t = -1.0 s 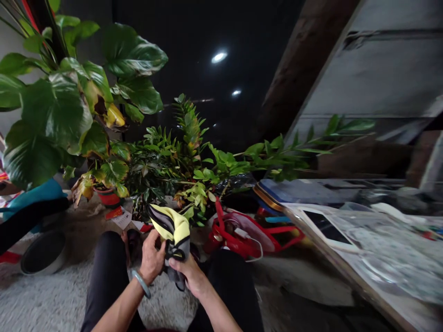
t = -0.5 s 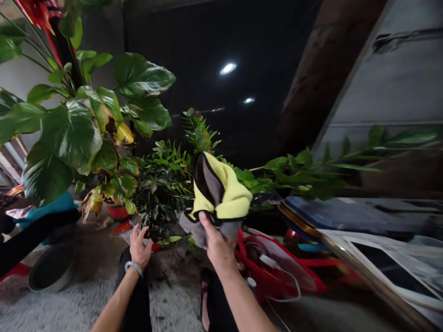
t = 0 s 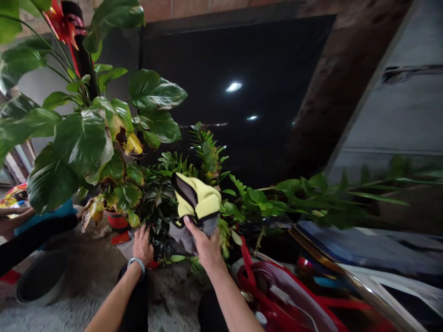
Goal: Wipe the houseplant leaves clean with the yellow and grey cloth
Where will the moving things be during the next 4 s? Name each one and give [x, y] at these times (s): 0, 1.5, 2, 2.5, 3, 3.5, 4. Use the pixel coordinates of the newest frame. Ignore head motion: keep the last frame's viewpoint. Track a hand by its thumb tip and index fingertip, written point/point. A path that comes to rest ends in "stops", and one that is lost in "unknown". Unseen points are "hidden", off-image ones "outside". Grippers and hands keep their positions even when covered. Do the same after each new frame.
yellow and grey cloth: [196, 212] hidden [173, 239] [170, 246] [164, 250] [181, 243] [183, 238]
left hand: [148, 246]/[151, 227] [144, 252]/[143, 233] stops

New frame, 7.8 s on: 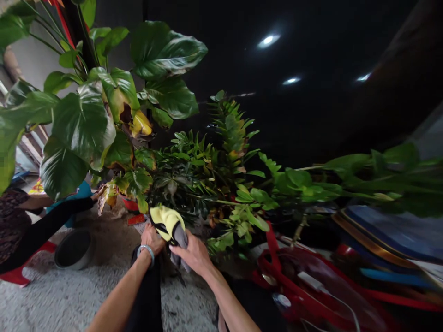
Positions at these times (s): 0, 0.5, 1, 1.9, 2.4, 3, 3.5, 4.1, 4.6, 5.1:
yellow and grey cloth: [170, 231] [186, 226] [214, 213] [199, 246] [192, 250] [184, 255] [176, 239] [184, 245] [183, 244] [184, 238]
left hand: [164, 235]/[164, 224] [162, 235]/[163, 219] [161, 235]/[162, 221] [160, 234]/[159, 220] [162, 228]/[161, 222] [159, 230]/[158, 222] [157, 232]/[157, 226] [159, 235]/[160, 231] [162, 239]/[165, 235] [161, 228]/[157, 218]
right hand: [173, 244]/[178, 236] [183, 241]/[188, 233] [202, 227]/[209, 225] [197, 239]/[198, 247] unknown

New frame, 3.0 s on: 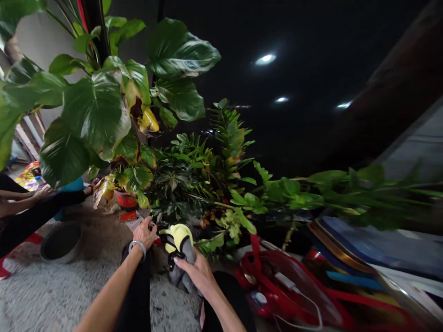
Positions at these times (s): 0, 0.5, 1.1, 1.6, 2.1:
yellow and grey cloth: [180, 251] [173, 235] [181, 242] [180, 241] [181, 235]
left hand: [154, 226]/[153, 219] [153, 228]/[153, 222] [155, 232]/[155, 228] [157, 235]/[160, 232] [157, 224]/[153, 215]
right hand: [179, 254]/[180, 248] [173, 244]/[178, 238] [179, 251]/[181, 248] [177, 249]/[178, 245] [179, 246]/[181, 244]

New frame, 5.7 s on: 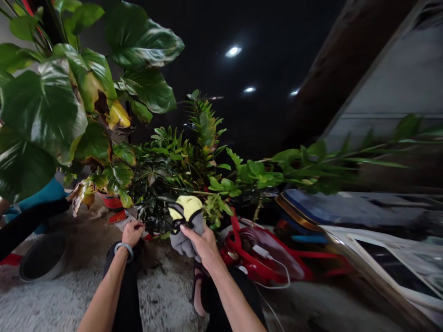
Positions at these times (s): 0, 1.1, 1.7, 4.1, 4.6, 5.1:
yellow and grey cloth: hidden [184, 225] [183, 225] [155, 238] [147, 206] [130, 189]

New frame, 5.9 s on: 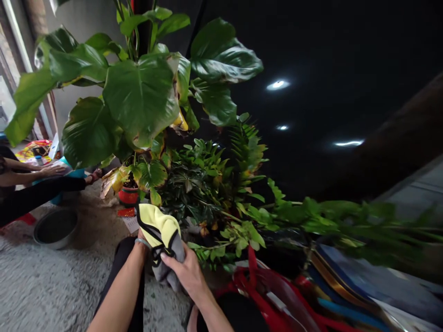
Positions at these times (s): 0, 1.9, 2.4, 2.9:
yellow and grey cloth: [162, 240] [199, 230] [176, 246] [171, 263]
left hand: [150, 209]/[155, 209] [162, 213]/[165, 216] stops
right hand: [165, 250]/[166, 243] [199, 239]/[197, 233] [183, 260]/[183, 251] [176, 275]/[175, 268]

